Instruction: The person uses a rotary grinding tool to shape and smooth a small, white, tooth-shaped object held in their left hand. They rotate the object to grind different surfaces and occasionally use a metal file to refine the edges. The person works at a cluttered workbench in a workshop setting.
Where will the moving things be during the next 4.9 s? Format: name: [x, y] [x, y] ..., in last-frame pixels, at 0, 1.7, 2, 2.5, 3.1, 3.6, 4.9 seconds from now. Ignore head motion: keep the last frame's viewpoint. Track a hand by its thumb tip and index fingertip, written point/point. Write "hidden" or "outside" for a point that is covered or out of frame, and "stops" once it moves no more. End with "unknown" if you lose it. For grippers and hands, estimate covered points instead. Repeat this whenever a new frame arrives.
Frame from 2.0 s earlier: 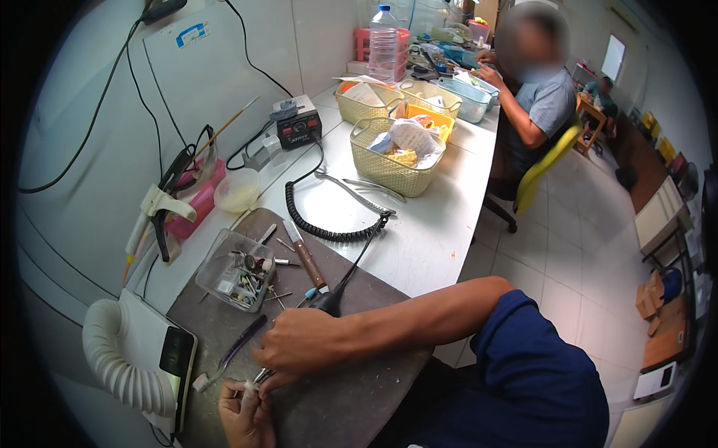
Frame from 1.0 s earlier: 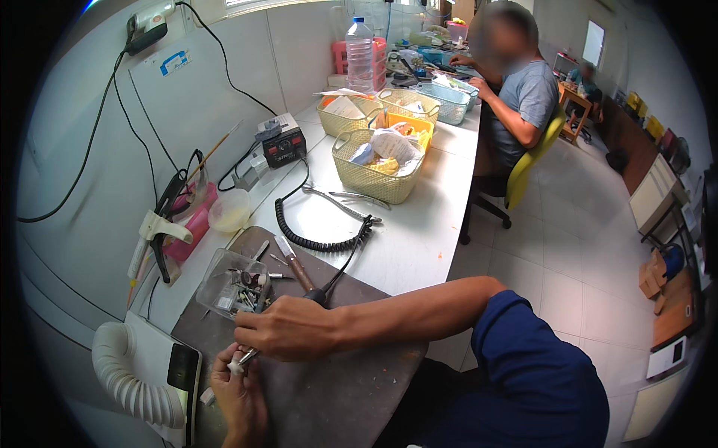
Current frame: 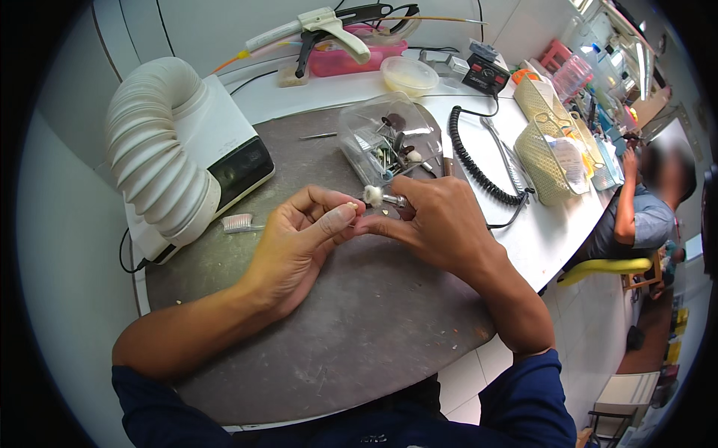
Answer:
rotary handpiece with white polishing wheel: [397, 202] [389, 212] [390, 211] [389, 218] [391, 210] [390, 216] [393, 207]

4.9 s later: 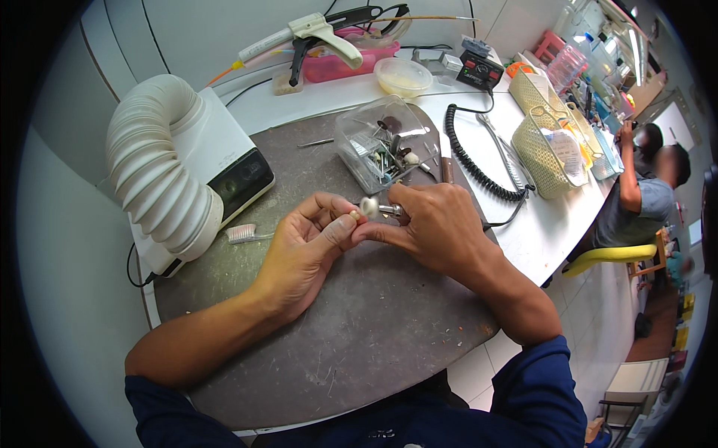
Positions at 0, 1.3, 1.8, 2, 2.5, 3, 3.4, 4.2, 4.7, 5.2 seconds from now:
right hand: [360, 239]/[408, 218] [360, 248]/[405, 222] [359, 248]/[406, 222] [358, 248]/[406, 222] [358, 247]/[407, 223] [367, 232]/[405, 213] [377, 220]/[406, 212] [373, 227]/[406, 220] [363, 245]/[406, 220] [360, 250]/[400, 223]

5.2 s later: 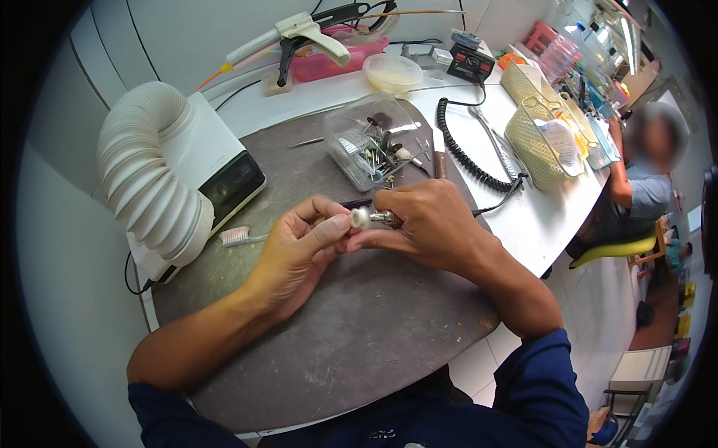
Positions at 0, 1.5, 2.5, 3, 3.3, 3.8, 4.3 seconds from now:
rotary handpiece with white polishing wheel: [384, 217] [363, 206] [360, 186] [402, 214] [405, 216] [395, 228] [392, 215]
small white tooth-shaped piece: [350, 220] [340, 210] [330, 209] [363, 231] [364, 235] [364, 233] [361, 225]
left hand: [345, 218]/[346, 217] [338, 214]/[336, 217] [332, 208]/[335, 202] [357, 230]/[356, 223] [360, 235]/[357, 229] [359, 233]/[359, 227] [360, 226]/[357, 222]
right hand: [355, 247]/[395, 219] [347, 245]/[389, 214] [362, 211]/[387, 192] [376, 250]/[415, 216] [379, 254]/[420, 222] [370, 257]/[413, 227] [368, 244]/[404, 216]

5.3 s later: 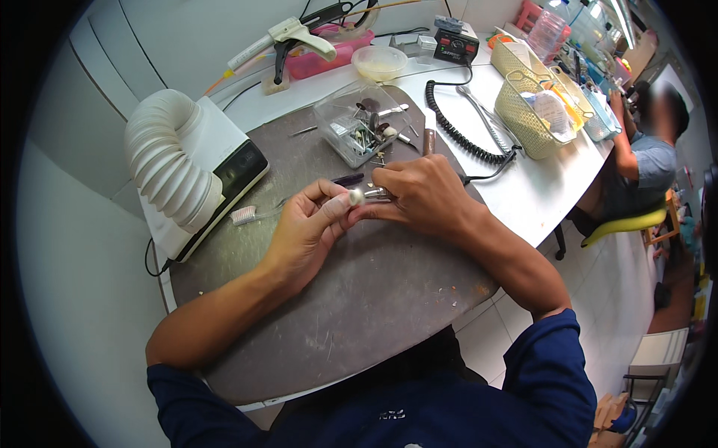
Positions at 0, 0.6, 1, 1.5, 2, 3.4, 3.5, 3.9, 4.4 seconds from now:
rotary handpiece with white polishing wheel: [379, 194] [384, 184] [387, 176] [384, 213] [361, 209] [401, 185] [400, 185] [409, 191] [406, 192]
small white tooth-shaped piece: [350, 199] [335, 197] [343, 201] [349, 212] [330, 212] [374, 186] [370, 189] [380, 195] [380, 192]
left hand: [350, 198]/[346, 198] [327, 200]/[335, 194] [334, 200]/[339, 200] [341, 208]/[343, 208] [333, 207]/[331, 201] [371, 183]/[368, 178] [372, 185]/[368, 182] [376, 193]/[377, 189] [378, 188]/[379, 186]
right hand: [359, 216]/[396, 193] [356, 202]/[405, 182] [364, 205]/[406, 182] [369, 231]/[407, 204] [355, 227]/[397, 201] [387, 204]/[419, 180] [386, 207]/[421, 182] [389, 218]/[431, 189] [386, 215]/[425, 189]

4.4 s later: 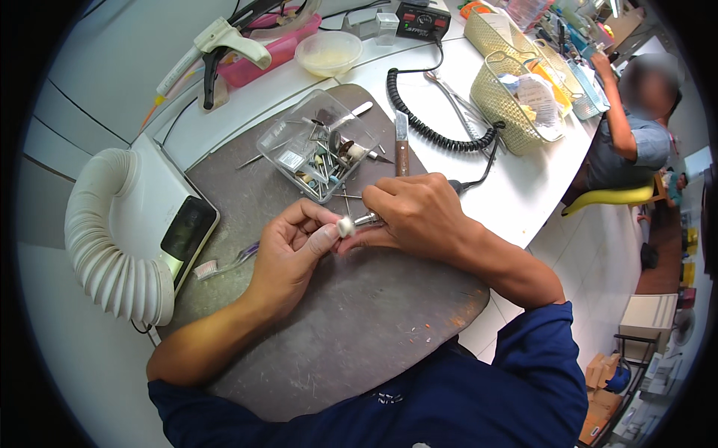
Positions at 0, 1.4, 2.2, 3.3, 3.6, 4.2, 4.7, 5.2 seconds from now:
rotary handpiece with white polishing wheel: [368, 220] [339, 225] [347, 216] [358, 218] [361, 218] [364, 212] [368, 212] [374, 209]
small white tooth-shaped piece: [338, 228] [314, 230] [321, 223] [334, 226] stops
left hand: [334, 226]/[337, 220] [321, 228]/[312, 221] [323, 224]/[316, 215] [331, 226]/[327, 219] stops
right hand: [348, 250]/[390, 211] [333, 250]/[369, 208] [337, 244]/[372, 203] [346, 247]/[388, 211] [346, 245]/[392, 210] [348, 243]/[392, 207] [352, 238]/[396, 206] [354, 241]/[400, 206]

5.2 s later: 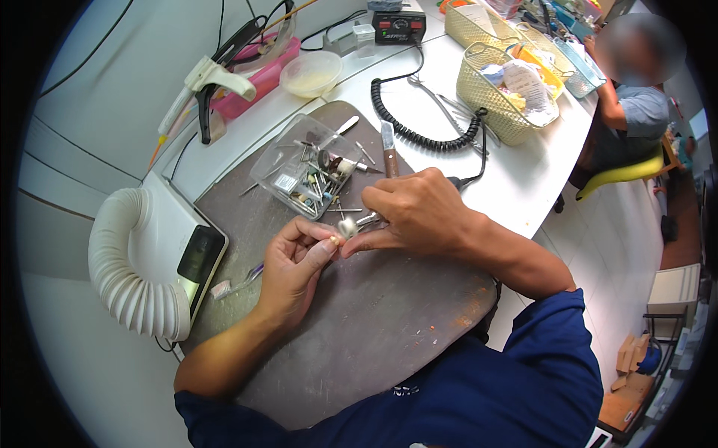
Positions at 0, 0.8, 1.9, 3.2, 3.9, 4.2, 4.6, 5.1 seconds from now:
rotary handpiece with white polishing wheel: [368, 221] [364, 226] [351, 236] [349, 230] [361, 228] stops
right hand: [352, 253]/[393, 214] [351, 254]/[386, 217] [346, 263]/[379, 220] [347, 265]/[378, 216] [351, 265]/[388, 220] [351, 270]/[386, 219] [353, 272]/[388, 220] [357, 273]/[390, 219]

